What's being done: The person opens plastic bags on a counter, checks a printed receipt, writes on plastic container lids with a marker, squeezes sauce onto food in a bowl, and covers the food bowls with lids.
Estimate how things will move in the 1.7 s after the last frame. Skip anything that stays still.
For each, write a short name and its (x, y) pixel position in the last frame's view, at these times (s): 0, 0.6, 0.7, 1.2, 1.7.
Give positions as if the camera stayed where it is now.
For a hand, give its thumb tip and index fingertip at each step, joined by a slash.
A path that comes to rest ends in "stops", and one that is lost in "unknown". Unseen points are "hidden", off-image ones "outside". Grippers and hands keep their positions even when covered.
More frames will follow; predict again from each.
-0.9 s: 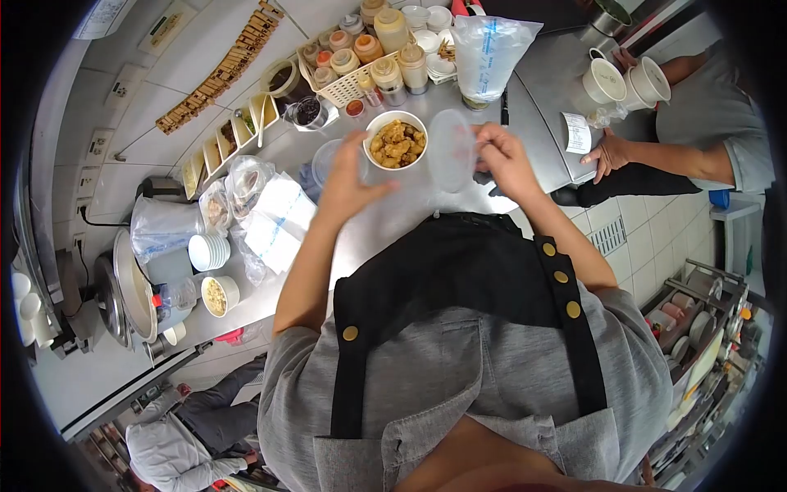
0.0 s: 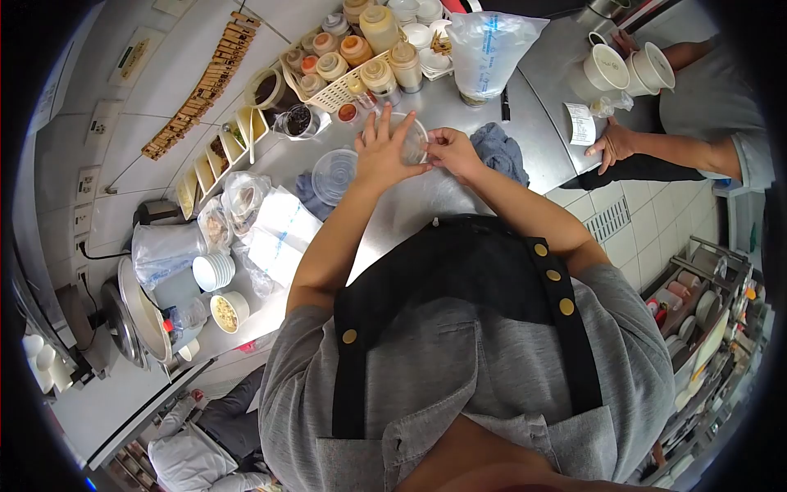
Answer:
clear round plastic lid: (400, 141) (396, 147) (395, 150) (414, 164) (423, 160)
white paper bowl of fried food: (398, 144) (396, 150) (396, 153) (414, 168) (423, 162)
left hand: (426, 170)/(415, 115) (409, 141)/(398, 113) (390, 128)/(385, 116) (403, 133)/(403, 131) (391, 127)/(384, 119)
right hand: (425, 146)/(424, 138) (422, 148)/(425, 141) (420, 149)/(422, 141) (417, 133)/(413, 132) (474, 100)/(520, 76)

